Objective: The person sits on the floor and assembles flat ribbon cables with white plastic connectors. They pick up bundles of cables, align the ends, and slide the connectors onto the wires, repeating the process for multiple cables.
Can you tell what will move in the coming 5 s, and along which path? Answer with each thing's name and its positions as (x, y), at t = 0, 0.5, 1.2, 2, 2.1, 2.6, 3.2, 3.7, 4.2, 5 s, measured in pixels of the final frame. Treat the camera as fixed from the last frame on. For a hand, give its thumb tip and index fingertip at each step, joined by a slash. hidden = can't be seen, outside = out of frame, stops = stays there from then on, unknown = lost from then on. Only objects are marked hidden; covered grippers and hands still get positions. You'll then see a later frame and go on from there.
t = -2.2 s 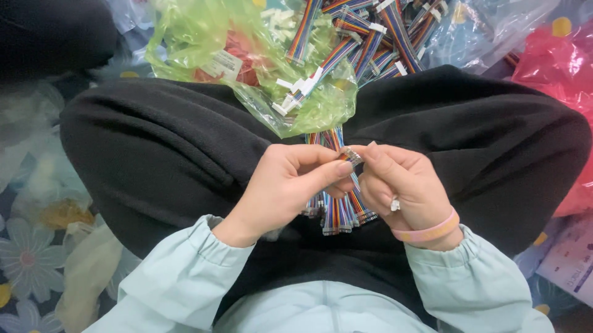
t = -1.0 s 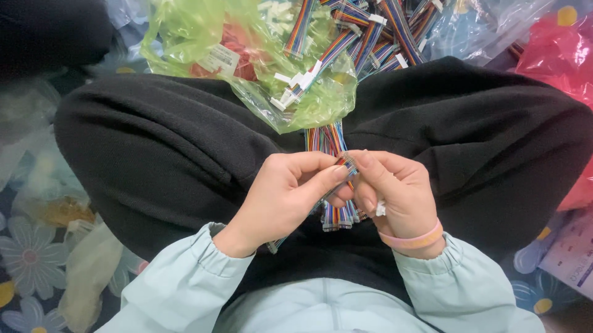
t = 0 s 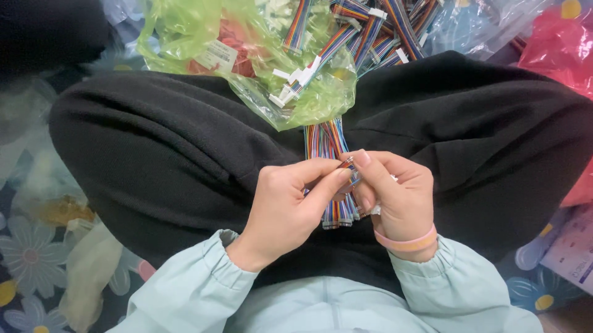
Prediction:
rainbow ribbon cable: (339, 168) (318, 202) (309, 215) (296, 217) (297, 217) (294, 218) (288, 213) (289, 213) (290, 210) (291, 206)
white plastic connector: hidden hidden hidden (363, 164) (353, 168) (354, 185) (360, 193) (357, 193) (353, 192) (351, 189)
handful of white connectors: (376, 208) (376, 207) (379, 211) (382, 208) (374, 209) (383, 208) (391, 209) (390, 209) (389, 189) (391, 186)
left hand: (342, 180)/(349, 172) (341, 177)/(351, 179) (341, 177)/(351, 179) (339, 201)/(347, 211) (341, 200)/(350, 209) (338, 207)/(341, 218) (339, 206)/(338, 219) (337, 206)/(336, 218) (338, 205)/(337, 215) (337, 199)/(333, 208)
right hand: (364, 158)/(348, 158) (366, 156)/(343, 160) (368, 166)/(356, 172) (369, 169)/(348, 162) (362, 176)/(336, 160) (364, 194)/(353, 181) (371, 196)/(357, 187) (368, 198)/(355, 188) (367, 196)/(352, 185) (363, 194)/(353, 183)

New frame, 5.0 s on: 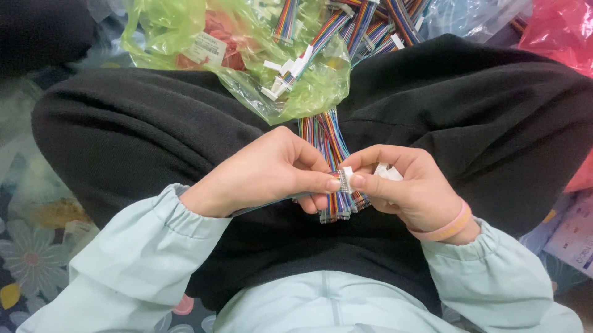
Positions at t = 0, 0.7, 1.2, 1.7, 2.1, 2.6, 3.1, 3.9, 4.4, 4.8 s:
rainbow ribbon cable: (285, 198) (333, 168) (329, 183) (318, 171) (304, 169) (320, 182) (325, 184) (306, 175) (242, 193) (252, 169)
white plastic connector: (347, 179) (348, 168) (345, 181) (350, 168) (361, 163) (357, 171) (351, 176) (357, 172) (353, 167) (366, 160)
handful of white connectors: (388, 174) (386, 171) (380, 184) (387, 174) (398, 168) (394, 173) (389, 175) (394, 173) (391, 172) (403, 164)
left hand: (332, 188)/(328, 199) (339, 180)/(337, 192) (323, 190)/(316, 208) (336, 180)/(322, 185) (337, 170)/(329, 169) (322, 172)/(313, 182) (330, 174)/(324, 178) (334, 180)/(324, 185) (346, 174)/(333, 178) (347, 177)/(338, 174)
right hand: (359, 183)/(349, 172) (357, 174)/(350, 163) (348, 191)/(341, 180) (356, 175)/(351, 161) (370, 165)/(363, 157) (366, 176)/(357, 167) (359, 179)/(352, 171) (365, 176)/(358, 166) (361, 172)/(355, 163) (376, 161)/(369, 152)

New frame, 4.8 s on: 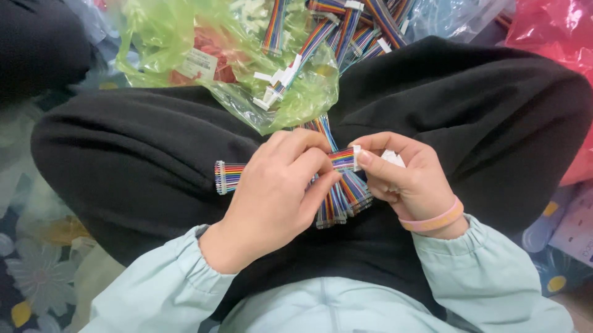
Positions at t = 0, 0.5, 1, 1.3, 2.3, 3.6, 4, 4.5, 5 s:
rainbow ribbon cable: (243, 175) (254, 177) (320, 19) (300, 43) stops
rainbow ribbon cable: hidden hidden hidden hidden (310, 180) (289, 178) (298, 218) (300, 216) (302, 222)
white plastic connector: (357, 157) (353, 161) (341, 5) (341, 13) stops
handful of white connectors: (392, 160) (390, 163) (396, 164) (390, 169) hidden (354, 226) (376, 167) stops
left hand: (334, 178)/(324, 176) (342, 174)/(338, 170) (324, 74)/(325, 25) (305, 221)/(297, 211) (320, 247)/(346, 222) (264, 130)/(283, 121) (326, 186)/(327, 200) (327, 187)/(328, 199) (333, 185)/(328, 200)
right hand: (365, 159)/(357, 150) (363, 162)/(354, 155) (397, 118)/(374, 137) (381, 130)/(366, 147) (337, 237)/(331, 254) (322, 231)/(313, 234) (338, 164)/(328, 167) (343, 162)/(327, 164) (339, 158)/(330, 160)

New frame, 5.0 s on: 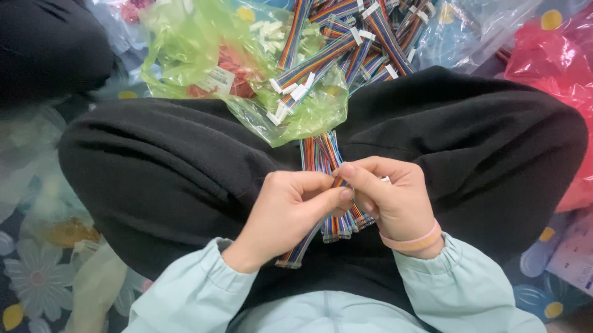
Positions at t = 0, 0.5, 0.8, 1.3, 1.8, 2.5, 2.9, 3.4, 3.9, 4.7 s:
rainbow ribbon cable: (311, 231) (309, 226) (312, 220) (308, 228) (306, 227) (296, 230) (293, 228) (294, 228) (293, 225) (335, 210)
white plastic connector: hidden hidden hidden (351, 185) (354, 195) (358, 209) (354, 210) stops
handful of white connectors: (385, 181) (386, 185) (381, 189) (381, 193) (383, 207) stops
left hand: (344, 198)/(339, 212) (339, 193)/(349, 195) (337, 187)/(347, 188) (346, 211)/(354, 211) (345, 213)/(355, 213) (339, 223)/(339, 236) (337, 222)/(338, 232) stops
right hand: (350, 173)/(341, 174) (353, 174)/(339, 177) (394, 156)/(355, 145) (362, 189)/(351, 172) (360, 198)/(342, 196) (367, 211)/(358, 202) (365, 212)/(356, 203) (363, 212)/(355, 205) stops

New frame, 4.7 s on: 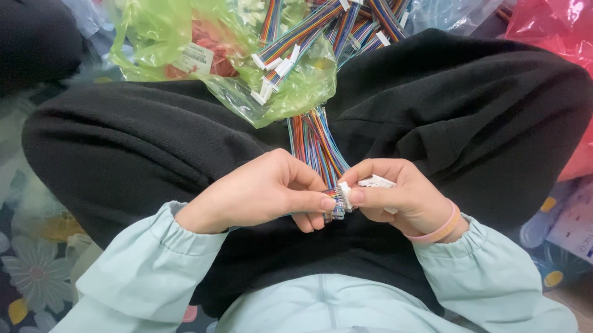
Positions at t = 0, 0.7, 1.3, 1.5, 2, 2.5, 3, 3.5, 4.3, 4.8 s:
white plastic connector: (346, 195) (345, 196) (339, 186) (342, 181) (334, 196) (340, 188) (341, 188) (341, 195) (342, 193) (339, 200)
handful of white connectors: (377, 183) (377, 184) (374, 180) (380, 177) (369, 194) (372, 182) (374, 181) (372, 184) (374, 187) (372, 192)
left hand: (329, 208)/(329, 218) (327, 207)/(327, 217) (330, 197)/(326, 211) (327, 197)/(336, 205) (322, 209)/(313, 226) (320, 201)/(308, 218) (320, 196)/(304, 211) (319, 199)/(300, 217) (323, 199)/(319, 222) (315, 204)/(314, 221)
right hand: (356, 197)/(348, 188) (355, 199)/(347, 190) (348, 192)/(342, 183) (352, 188)/(345, 178) (341, 204)/(332, 194) (347, 193)/(339, 186) (348, 194)/(340, 187) (348, 200)/(340, 192) (348, 199)/(341, 192) (343, 206)/(336, 198)

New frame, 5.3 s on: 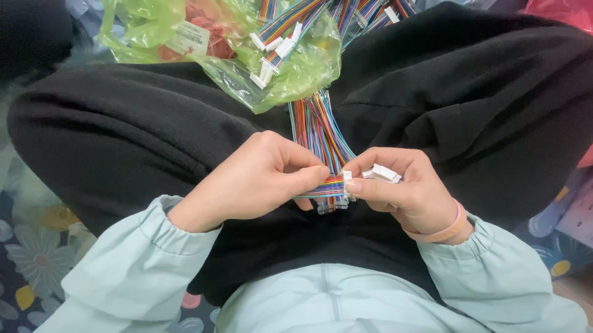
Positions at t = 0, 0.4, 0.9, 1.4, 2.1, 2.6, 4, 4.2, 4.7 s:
rainbow ribbon cable: (320, 189) (331, 186) (331, 178) (322, 173) (323, 179) (324, 170) (313, 167) (314, 166) (242, 187)
white plastic connector: (347, 183) (346, 180) (343, 179) (338, 174) (338, 178) (338, 169) (338, 162) stops
handful of white connectors: (383, 174) (381, 172) (379, 171) (371, 170) (371, 168) (369, 162) (370, 159) stops
left hand: (322, 178)/(323, 193) (322, 188)/(318, 201) (329, 183)/(320, 201) (324, 180)/(317, 186) (318, 184)/(305, 190) (324, 175)/(316, 182) (332, 189)/(319, 194) (333, 190)/(322, 193) (337, 176)/(327, 181)
right hand: (355, 189)/(348, 179) (354, 185)/(348, 176) (349, 185)/(345, 178) (344, 181)/(340, 173) (346, 183)/(341, 176) (347, 174)/(339, 166) (348, 165)/(342, 160) stops

